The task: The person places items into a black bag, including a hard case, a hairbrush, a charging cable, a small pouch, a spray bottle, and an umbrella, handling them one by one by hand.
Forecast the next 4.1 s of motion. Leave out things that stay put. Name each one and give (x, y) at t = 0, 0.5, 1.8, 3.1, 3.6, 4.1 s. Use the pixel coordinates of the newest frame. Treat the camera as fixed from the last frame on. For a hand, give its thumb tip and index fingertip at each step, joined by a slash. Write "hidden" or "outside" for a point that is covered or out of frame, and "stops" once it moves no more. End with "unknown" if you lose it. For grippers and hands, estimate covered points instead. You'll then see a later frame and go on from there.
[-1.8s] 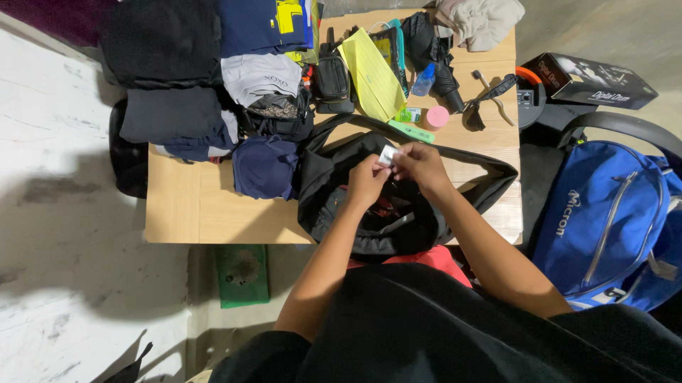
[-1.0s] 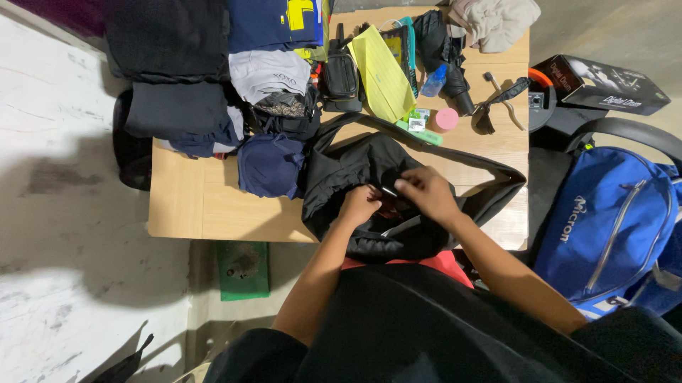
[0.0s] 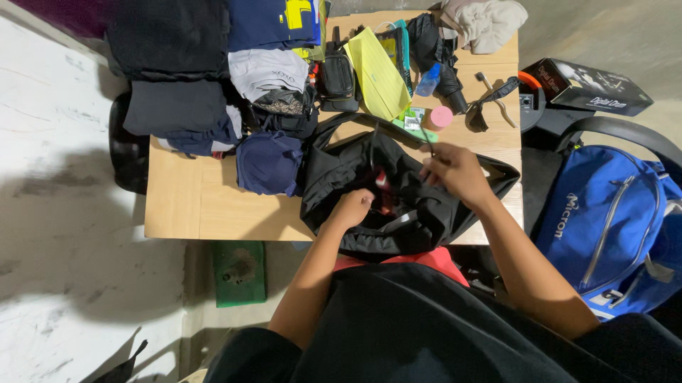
thin black headband: (401, 165) (396, 159) (379, 78) (382, 90) stops
red lanyard with ID badge: (384, 191) (377, 188) (371, 185) (415, 187) (409, 170) (386, 185)
left hand: (369, 199)/(372, 196) (375, 182)/(375, 182) (362, 183)/(369, 184) (386, 199)/(391, 166) (391, 181)/(394, 172) (375, 170)/(376, 160)
right hand: (426, 162)/(421, 153) (423, 155)/(416, 147) (405, 79)/(404, 82) (402, 163)/(388, 172) (432, 131)/(415, 139) (458, 163)/(465, 159)

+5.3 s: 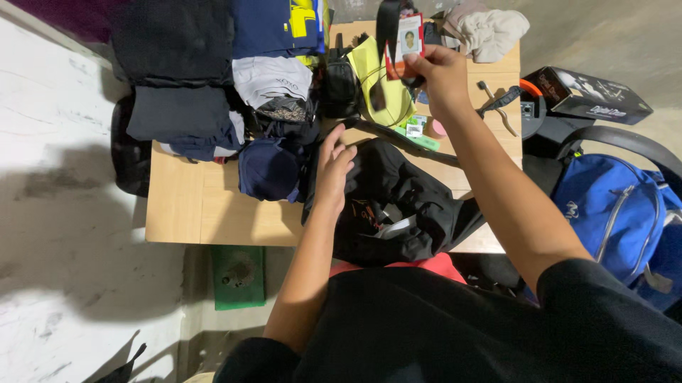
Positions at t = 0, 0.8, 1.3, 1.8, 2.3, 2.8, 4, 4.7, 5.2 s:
black fabric shoulder bag: (392, 202) (380, 192) (378, 201) (380, 203) (376, 207) (376, 207) (380, 197) (379, 200) (379, 203)
red lanyard with ID badge: (403, 48) (372, 68) (370, 86) stops
long white paper receipt: (396, 227) (396, 227) (396, 227) (391, 221) (384, 213) (383, 209) (407, 85) (408, 95) (408, 95)
left hand: (352, 148)/(342, 127) (344, 174)/(346, 159) (353, 197)/(363, 194) (357, 214)/(361, 209) (365, 201)/(371, 197) (364, 191)/(370, 181) (362, 199)/(362, 187) (353, 209)/(343, 186) (363, 215)/(361, 199)
right hand: (411, 58)/(409, 58) (384, 90)/(384, 82) (384, 176)/(378, 167) (397, 232)/(388, 226) (390, 208)/(389, 203) (392, 211)/(386, 208) (424, 91)/(422, 87) (395, 216)/(395, 210) (385, 221)/(387, 218)

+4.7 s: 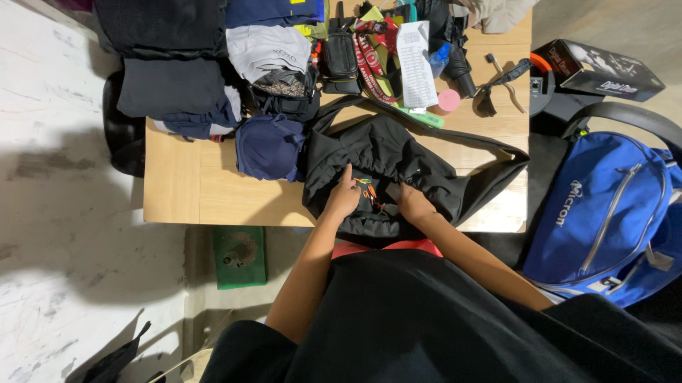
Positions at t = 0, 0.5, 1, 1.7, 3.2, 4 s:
small white paper slip: hidden (385, 199) (380, 193) (379, 185) (441, 105) (441, 105)
left hand: (356, 187)/(347, 164) (367, 194)/(365, 178) (371, 191)/(373, 191) (371, 185)/(372, 178) (359, 217)/(361, 205) (381, 182)/(380, 179)
right hand: (399, 195)/(399, 189) (389, 200)/(391, 197) (391, 194)/(389, 191) (391, 183)/(385, 187) (385, 204)/(386, 201) (391, 191)/(382, 194)

